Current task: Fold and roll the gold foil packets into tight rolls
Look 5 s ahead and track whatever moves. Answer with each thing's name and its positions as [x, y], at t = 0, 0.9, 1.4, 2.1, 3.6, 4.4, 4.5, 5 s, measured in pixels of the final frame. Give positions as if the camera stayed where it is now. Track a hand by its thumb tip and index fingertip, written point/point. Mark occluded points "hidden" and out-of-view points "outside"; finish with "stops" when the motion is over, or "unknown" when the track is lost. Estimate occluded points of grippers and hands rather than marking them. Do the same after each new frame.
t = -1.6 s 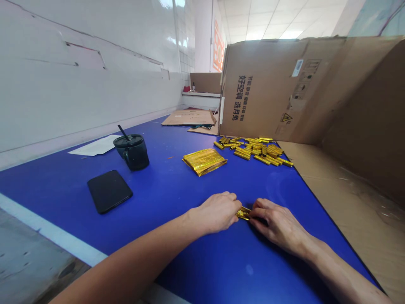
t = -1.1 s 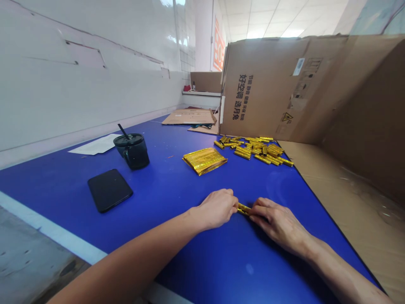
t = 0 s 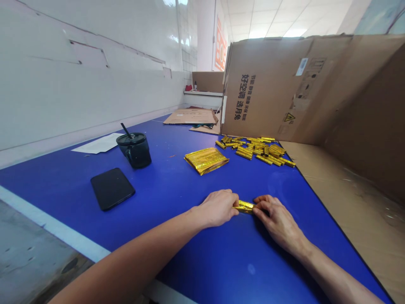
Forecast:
left hand: [237, 211]/[236, 208] [234, 205]/[234, 204] [233, 206]/[233, 197] [235, 205]/[239, 203] [232, 203]/[239, 204] [235, 204]/[237, 207] [236, 204]/[236, 208] [234, 202]/[237, 206]
right hand: [256, 208]/[253, 213] [257, 210]/[255, 212] [251, 216]/[252, 215] [251, 222]/[248, 217] [256, 209]/[246, 207] [255, 206]/[249, 209] [255, 207]/[250, 210] [254, 208]/[251, 212]

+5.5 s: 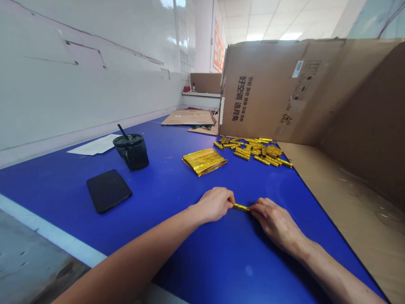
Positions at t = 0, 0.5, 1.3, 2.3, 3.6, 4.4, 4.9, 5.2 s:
gold foil packet: [241, 207] [239, 206] [240, 209] [239, 204] [237, 199] [244, 202] [241, 207] [246, 217]
left hand: [230, 204]/[233, 206] [231, 204]/[229, 203] [232, 200]/[231, 199] [244, 185]/[243, 201] [257, 206]/[246, 211] [240, 187]/[238, 195] [240, 196]/[237, 203] [245, 218]/[242, 231]
right hand: [255, 210]/[250, 216] [253, 206]/[255, 213] [246, 221]/[258, 231] [247, 220]/[256, 236] [247, 214]/[247, 227] [248, 211]/[257, 225] [248, 211]/[261, 226] [248, 219]/[254, 233]

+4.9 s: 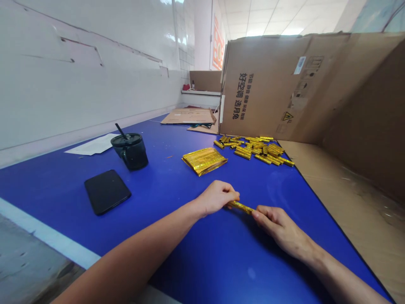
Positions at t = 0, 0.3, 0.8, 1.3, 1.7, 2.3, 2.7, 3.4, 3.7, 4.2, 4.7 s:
gold foil packet: [243, 208] [248, 218] [247, 210] [247, 207] [252, 222] [249, 215] [247, 208] [247, 206] [247, 204] [251, 213] [248, 205]
left hand: [242, 196]/[239, 203] [247, 219]/[245, 232] [243, 207]/[239, 218] [242, 203]/[237, 214] [250, 221]/[245, 230] [245, 211]/[242, 221] [243, 203]/[237, 213] [239, 198]/[236, 206] [240, 193]/[234, 211] [249, 214]/[248, 222] [241, 198]/[237, 205]
right hand: [251, 212]/[263, 228] [250, 220]/[257, 234] [255, 213]/[265, 228] [258, 206]/[266, 221] [246, 228]/[261, 242] [253, 218]/[265, 234] [253, 214]/[253, 212] [254, 212]/[264, 228] [256, 211]/[263, 223] [249, 219]/[251, 232] [254, 212]/[263, 227]

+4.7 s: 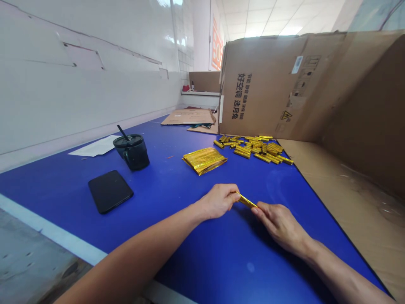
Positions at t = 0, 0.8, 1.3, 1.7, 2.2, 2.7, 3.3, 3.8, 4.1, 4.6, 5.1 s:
gold foil packet: [247, 202] [248, 205] [245, 201] [245, 204] [247, 200] [246, 193] [241, 196] stops
left hand: [240, 196]/[237, 203] [243, 202]/[243, 210] [239, 186]/[234, 203] [241, 203]/[242, 205] [239, 193]/[237, 203] [243, 186]/[239, 193] [249, 197]/[240, 198] [239, 182]/[235, 191] [237, 188]/[238, 190] [248, 197]/[241, 200] [240, 184]/[233, 193]
right hand: [253, 209]/[262, 223] [251, 210]/[261, 224] [255, 208]/[262, 221] [251, 208]/[256, 222] [253, 207]/[262, 221] [254, 202]/[260, 218] [251, 207]/[256, 224] [253, 205]/[258, 222] [254, 203]/[259, 217] [251, 206]/[250, 214] [253, 204]/[256, 220]

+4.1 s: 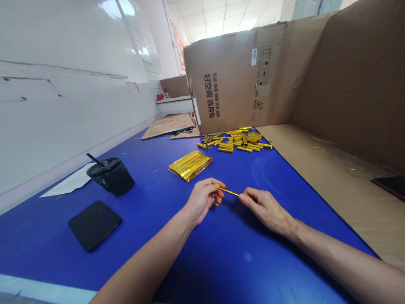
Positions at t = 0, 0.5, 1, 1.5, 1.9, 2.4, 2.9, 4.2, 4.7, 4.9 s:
gold foil packet: [230, 192] [230, 194] [229, 193] [230, 192] [233, 197] [233, 201] [232, 193] [241, 204] [236, 207] [238, 211]
left hand: [222, 186]/[223, 188] [233, 192]/[229, 197] [224, 182]/[220, 191] [224, 182]/[225, 189] [228, 188]/[225, 193] [229, 191]/[226, 196] [223, 185]/[222, 189] [241, 208]/[238, 204] [238, 199]/[236, 204] [236, 202]/[236, 207]
right hand: [240, 196]/[248, 208] [238, 199]/[240, 207] [240, 197]/[246, 211] [240, 193]/[244, 207] [241, 193]/[247, 205] [239, 199]/[250, 210] [239, 193]/[244, 205] [243, 188]/[251, 199] [240, 197]/[242, 200] [240, 199]/[244, 207]

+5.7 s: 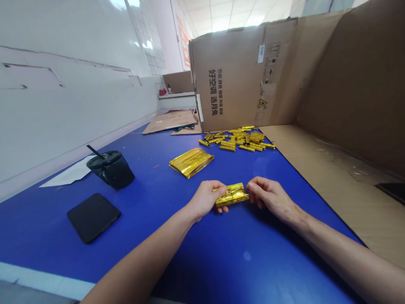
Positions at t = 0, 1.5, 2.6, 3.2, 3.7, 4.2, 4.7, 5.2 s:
gold foil packet: [232, 195] [246, 199] [232, 191] [232, 202] [234, 204] [237, 203] [236, 203] [239, 205]
left hand: [232, 189]/[230, 194] [240, 197]/[233, 195] [227, 187]/[227, 184] [235, 193]/[234, 195] [234, 198]/[234, 199] [236, 198]/[240, 199] [237, 196]/[238, 199] [238, 198]/[245, 200]
right hand: [247, 185]/[250, 195] [248, 183]/[249, 187] [242, 194]/[243, 196] [241, 197]/[244, 207] [240, 200]/[245, 212] [238, 196]/[242, 199] [241, 192]/[243, 185] [242, 190]/[243, 193]

